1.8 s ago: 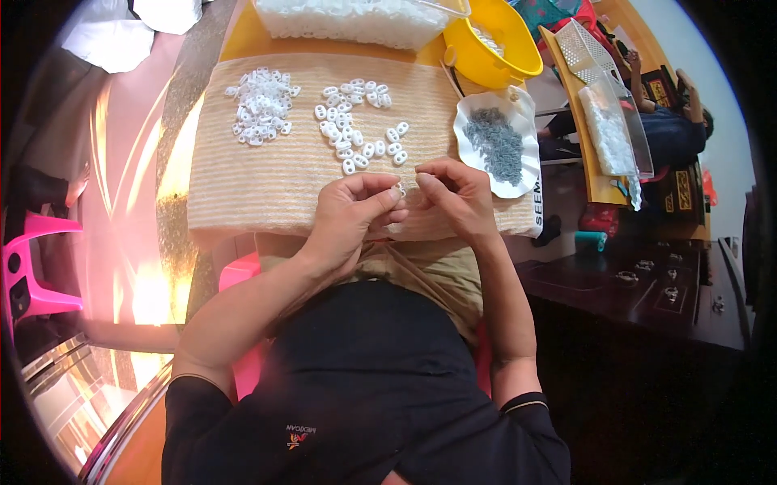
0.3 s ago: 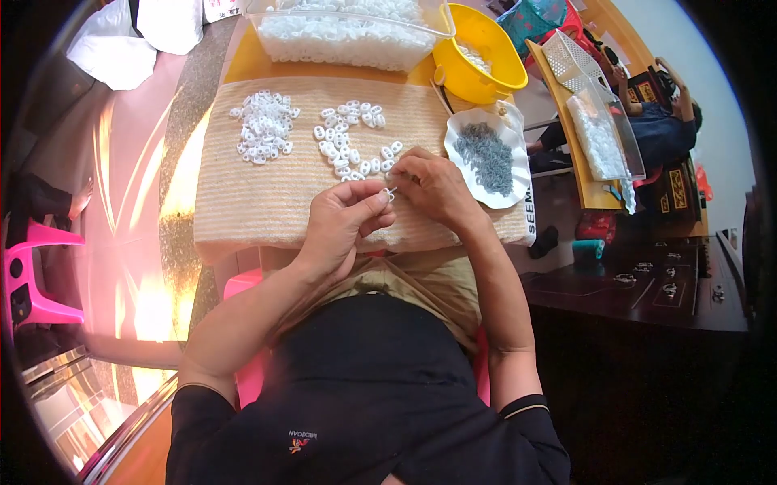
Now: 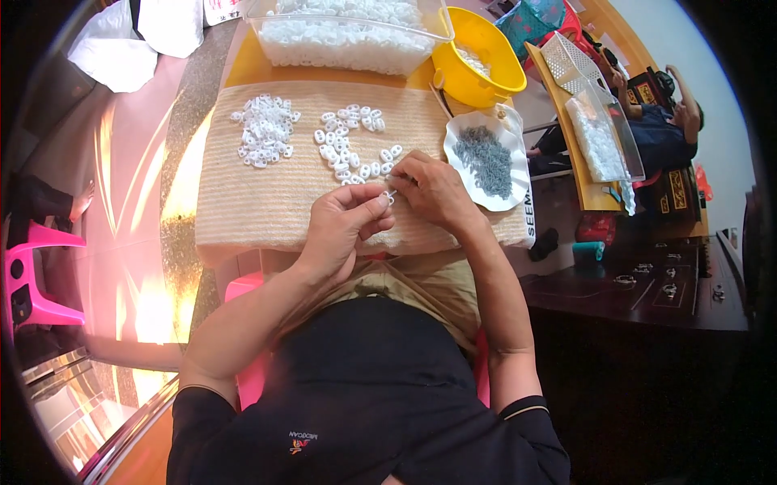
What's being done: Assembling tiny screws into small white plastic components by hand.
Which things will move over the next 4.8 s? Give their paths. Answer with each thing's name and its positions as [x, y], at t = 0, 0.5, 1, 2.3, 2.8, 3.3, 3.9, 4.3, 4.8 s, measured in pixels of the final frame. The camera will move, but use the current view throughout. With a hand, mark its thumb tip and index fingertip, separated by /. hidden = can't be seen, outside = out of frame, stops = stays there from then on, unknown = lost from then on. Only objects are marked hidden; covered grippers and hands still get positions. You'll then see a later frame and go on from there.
right hand: [397, 181]/[401, 177] [405, 179]/[406, 175] [411, 183]/[405, 176] [409, 187]/[398, 178] [410, 189]/[401, 174] [408, 197]/[400, 179] [407, 203]/[398, 186] stops

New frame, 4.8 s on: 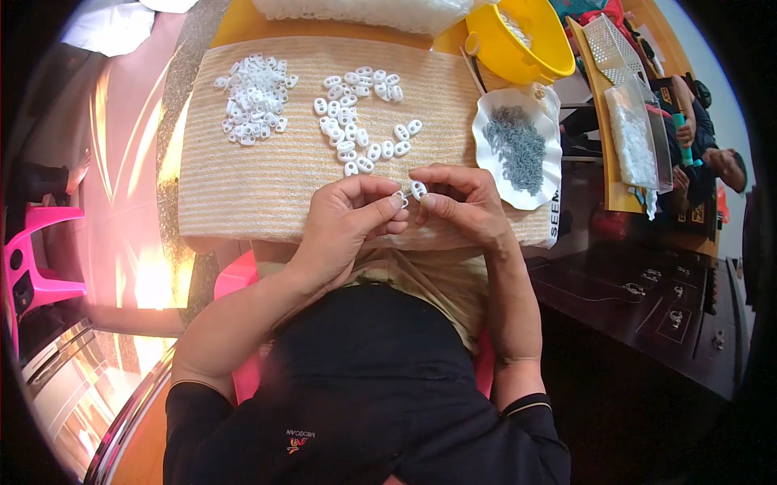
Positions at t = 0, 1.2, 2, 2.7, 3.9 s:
white oval two-hole plastic shell: [418, 190] [412, 198] [413, 198] [414, 201] [415, 215]
right hand: [426, 199]/[413, 175] [420, 207]/[406, 182] [421, 203]/[405, 180] [425, 207]/[407, 183] [418, 225]/[401, 201]

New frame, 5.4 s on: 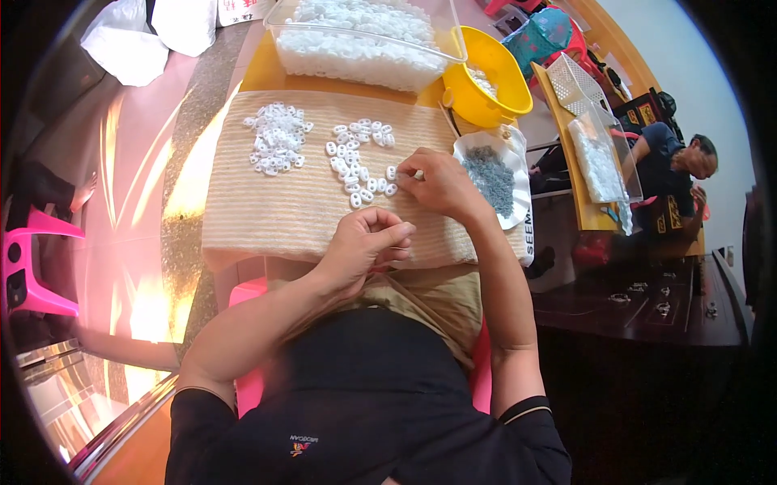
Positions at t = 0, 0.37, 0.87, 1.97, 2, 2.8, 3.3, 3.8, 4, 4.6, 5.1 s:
white oval two-hole plastic shell: [419, 175] hidden hidden [396, 148] stops
left hand: [407, 228]/[401, 228] [407, 229]/[403, 229] [408, 230]/[404, 231] [383, 202]/[393, 206] [383, 203]/[393, 206] [394, 214]/[396, 212] [399, 223]/[398, 215] [403, 228]/[401, 222] stops
right hand: [408, 180]/[408, 171] [392, 154]/[395, 145] [390, 147]/[392, 141] [406, 208]/[401, 201] [406, 210]/[402, 203] [406, 222]/[401, 212] [411, 223]/[405, 212] [482, 210]/[488, 196] [475, 207]/[484, 190] [468, 203]/[477, 188] [469, 210]/[477, 196]

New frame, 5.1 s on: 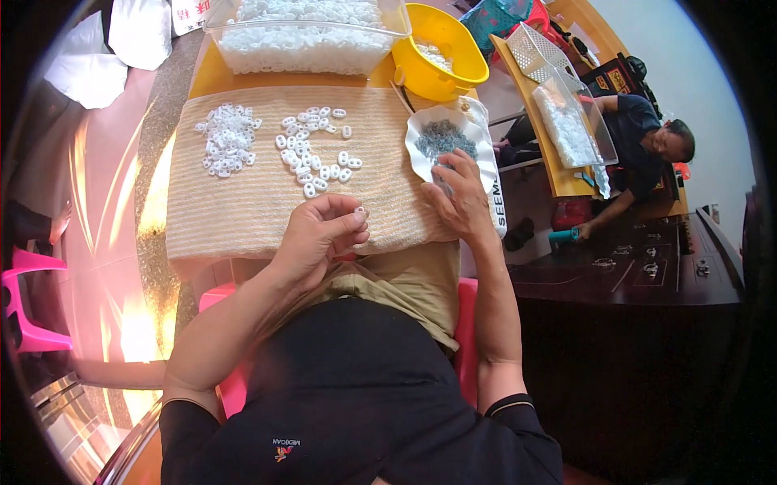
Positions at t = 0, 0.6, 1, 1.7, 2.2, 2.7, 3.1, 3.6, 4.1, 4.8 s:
right hand: [431, 186]/[437, 172] [436, 190]/[439, 181] [441, 194]/[439, 181] [424, 200]/[427, 193] [380, 217]/[383, 203] [378, 226]/[374, 214] [380, 224]/[375, 216] [383, 218]/[379, 217] stops

